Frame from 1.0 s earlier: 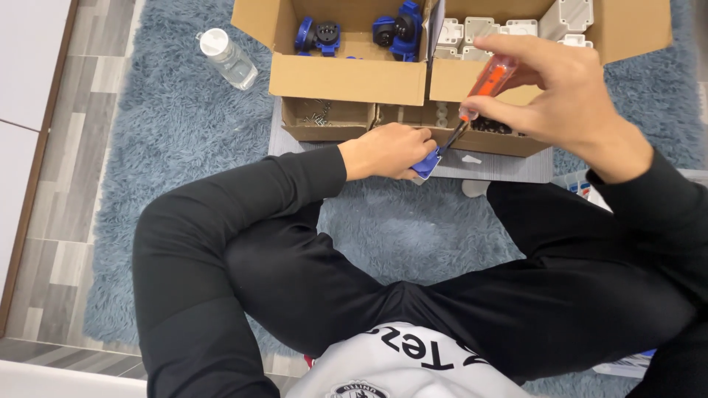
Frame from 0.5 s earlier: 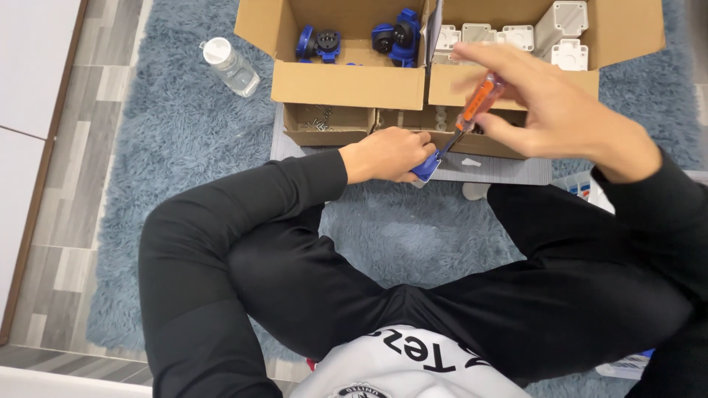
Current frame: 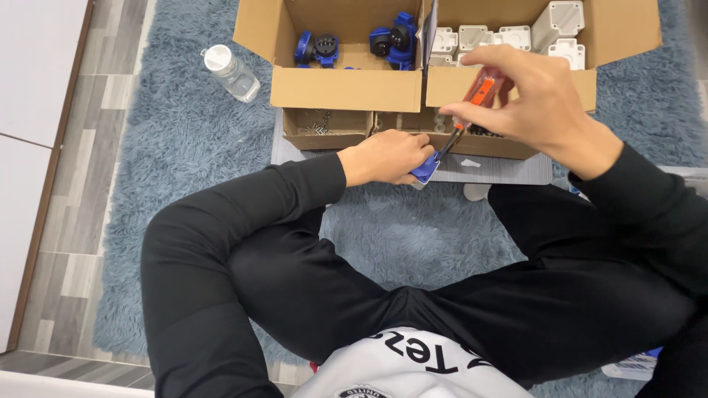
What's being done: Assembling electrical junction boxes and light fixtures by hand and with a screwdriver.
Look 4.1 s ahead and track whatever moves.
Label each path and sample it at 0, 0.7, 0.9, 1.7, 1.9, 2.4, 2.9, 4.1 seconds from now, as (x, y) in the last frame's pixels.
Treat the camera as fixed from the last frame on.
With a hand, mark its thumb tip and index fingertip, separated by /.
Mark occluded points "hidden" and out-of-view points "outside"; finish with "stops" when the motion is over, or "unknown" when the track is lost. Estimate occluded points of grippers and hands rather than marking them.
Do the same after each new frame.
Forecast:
right hand: (449, 107)/(468, 60) (467, 120)/(461, 57) (454, 109)/(470, 59) (453, 116)/(468, 61) (441, 110)/(467, 58) (469, 119)/(461, 55) (452, 112)/(464, 52) (481, 121)/(458, 72)

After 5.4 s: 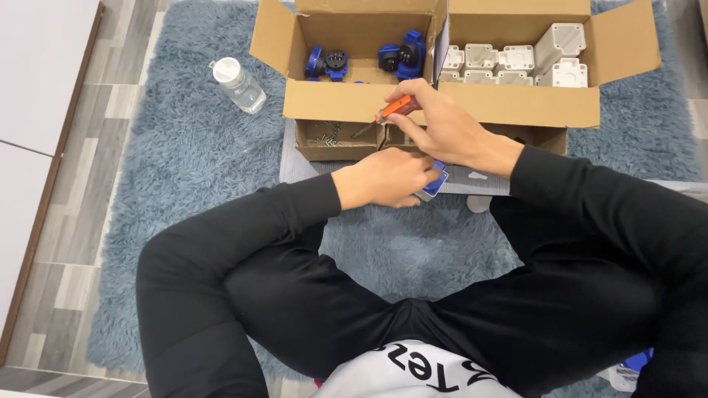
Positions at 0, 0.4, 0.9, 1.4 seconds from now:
orange-handled screwdriver: (387, 112) (393, 111) (457, 77) (516, 38)
small metal screw: hidden hidden (355, 122) (379, 65)
left hand: (413, 198)/(434, 169) (434, 208)/(440, 188) (377, 67)/(381, 49) (372, 73)/(383, 59)
right hand: (390, 118)/(394, 93) (393, 115)/(400, 90) (485, 70)/(509, 39) (563, 27)/outside

